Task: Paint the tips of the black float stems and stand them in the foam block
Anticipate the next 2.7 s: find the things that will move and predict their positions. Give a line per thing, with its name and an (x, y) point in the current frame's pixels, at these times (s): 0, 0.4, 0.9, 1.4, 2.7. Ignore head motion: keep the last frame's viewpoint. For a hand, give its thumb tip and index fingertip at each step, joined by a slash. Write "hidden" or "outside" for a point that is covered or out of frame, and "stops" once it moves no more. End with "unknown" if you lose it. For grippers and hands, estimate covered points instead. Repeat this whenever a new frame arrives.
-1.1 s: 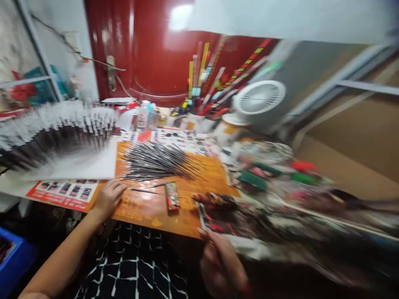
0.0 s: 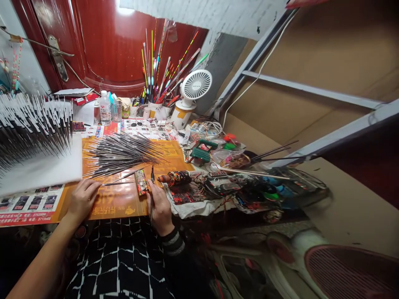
thin black paintbrush: (152, 196) (153, 195) (149, 224) stops
right hand: (149, 195)/(151, 182) (150, 195)/(152, 182) (143, 212)/(141, 205) (142, 212)/(138, 203) (142, 211)/(139, 203)

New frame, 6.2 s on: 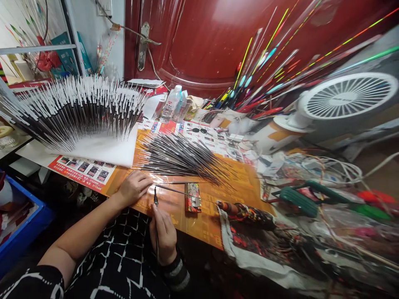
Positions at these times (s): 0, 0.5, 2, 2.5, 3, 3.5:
thin black paintbrush: (156, 223) (156, 222) (156, 221) (156, 222) (156, 223) (159, 234)
black float stem: (170, 189) (170, 189) (170, 190) (170, 189) (169, 189) (131, 137)
left hand: (151, 185)/(154, 183) (151, 185)/(154, 183) (151, 185)/(155, 182) (151, 184)/(155, 182) (151, 184)/(155, 183) (116, 123)/(121, 124)

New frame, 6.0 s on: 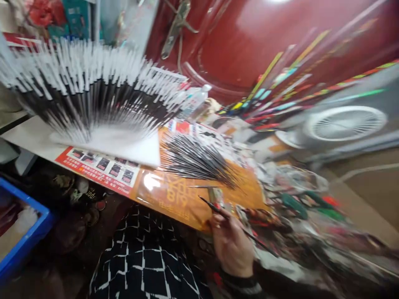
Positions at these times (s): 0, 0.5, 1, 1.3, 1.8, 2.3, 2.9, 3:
thin black paintbrush: (237, 226) (286, 244) outside outside outside outside outside outside
right hand: (231, 219)/(221, 211) (289, 241)/(265, 227) outside outside outside outside outside outside

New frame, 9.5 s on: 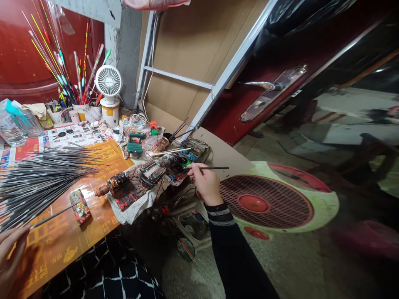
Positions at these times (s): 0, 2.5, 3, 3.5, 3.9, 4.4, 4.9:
thin black paintbrush: (207, 168) (200, 200) (128, 246) (77, 289) outside outside outside
black float stem: hidden (42, 234) (41, 237) (49, 236) (47, 241) stops
right hand: (193, 163)/(187, 168) (203, 205)/(196, 201) (126, 245)/(118, 237) (77, 279)/(56, 284) outside outside (48, 298)/outside

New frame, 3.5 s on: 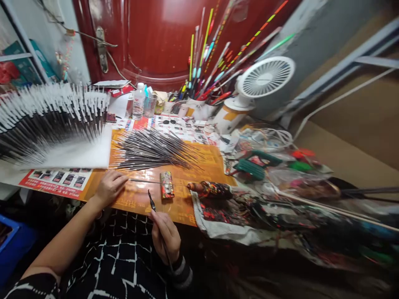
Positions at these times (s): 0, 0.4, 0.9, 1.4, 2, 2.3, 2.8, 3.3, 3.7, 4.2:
thin black paintbrush: (160, 228) (134, 218) (132, 217) (133, 218) (132, 218) (148, 223) (167, 223) (164, 221) stops
right hand: (155, 222)/(153, 212) (133, 215)/(128, 205) (132, 215)/(128, 203) (133, 214)/(128, 203) (132, 213)/(128, 202) (146, 217)/(142, 208) (164, 216)/(164, 206) (161, 214)/(161, 204) stops

